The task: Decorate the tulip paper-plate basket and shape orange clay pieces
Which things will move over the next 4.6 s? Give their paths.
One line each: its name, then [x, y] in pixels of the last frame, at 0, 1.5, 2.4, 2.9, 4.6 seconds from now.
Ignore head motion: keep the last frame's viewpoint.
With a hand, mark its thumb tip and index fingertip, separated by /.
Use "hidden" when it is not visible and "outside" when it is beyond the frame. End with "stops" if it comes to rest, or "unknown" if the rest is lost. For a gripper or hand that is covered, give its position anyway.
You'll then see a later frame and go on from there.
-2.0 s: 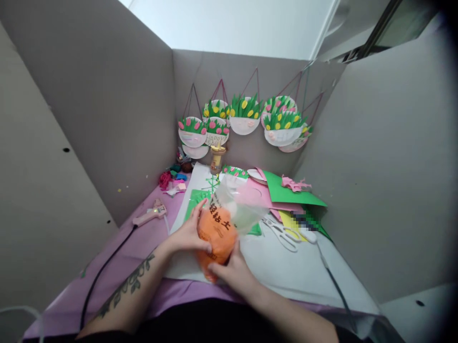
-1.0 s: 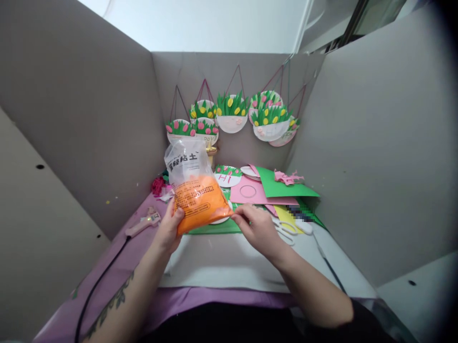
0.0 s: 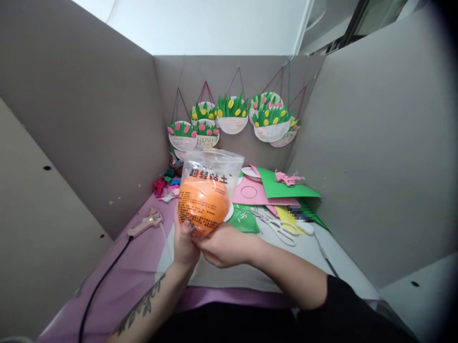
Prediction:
plastic bag of orange clay: [206, 194] [222, 200] [229, 192] [239, 196] [216, 201]
left hand: [187, 217]/[181, 199] [211, 227]/[207, 236] [233, 230]/[230, 231] [228, 239]/[222, 248] [203, 205]/[210, 197]
right hand: [202, 249]/[199, 250] [240, 203]/[225, 200] [246, 205]/[231, 200] [249, 196]/[236, 190] unknown

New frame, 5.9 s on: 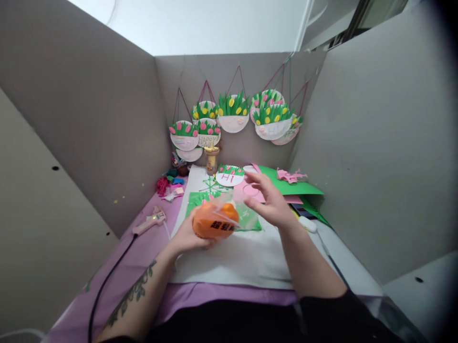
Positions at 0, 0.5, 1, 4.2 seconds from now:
white scissors: [280, 223] [280, 223] [280, 223] [315, 219]
right hand: [246, 201]/[247, 177] [243, 208]/[242, 198] [289, 222]/[286, 223] [295, 232]/[299, 227]

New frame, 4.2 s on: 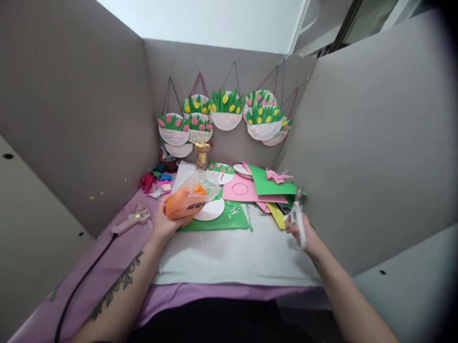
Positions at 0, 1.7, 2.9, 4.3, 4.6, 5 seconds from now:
plastic bag of orange clay: [190, 198] hidden hidden [197, 214] stops
white scissors: [298, 217] [242, 207] [243, 208] [275, 223] [259, 199] [249, 197]
right hand: [280, 229]/[283, 225] [250, 225]/[251, 202] [252, 219]/[253, 205] [265, 233]/[263, 226] [249, 216]/[248, 211] [232, 212]/[238, 208]

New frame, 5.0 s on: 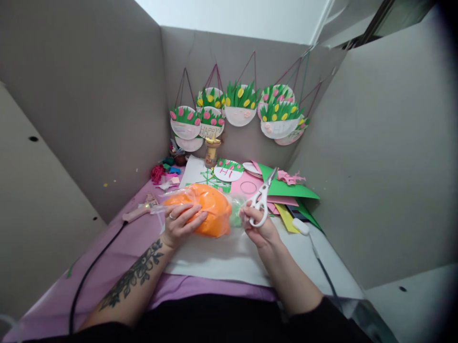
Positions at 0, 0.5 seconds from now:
right hand: [243, 210]/[249, 207] [252, 210]/[256, 206]

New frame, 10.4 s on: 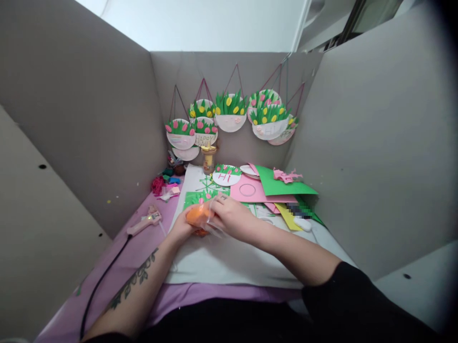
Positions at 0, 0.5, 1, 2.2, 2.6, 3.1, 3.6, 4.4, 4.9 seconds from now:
plastic bag of orange clay: [200, 216] [200, 217] [209, 215] hidden [203, 211] [204, 208] [201, 207] stops
small orange clay piece: hidden hidden [269, 192] [250, 218] [240, 194] [243, 183] [240, 179] [235, 182] [238, 182]
right hand: [208, 217]/[211, 214] [216, 210]/[213, 210] [270, 193]/[269, 189] [238, 229]/[237, 201] [227, 196]/[228, 200] [229, 183]/[230, 188] [226, 178]/[228, 183] [228, 183]/[227, 186] [228, 183]/[227, 183]

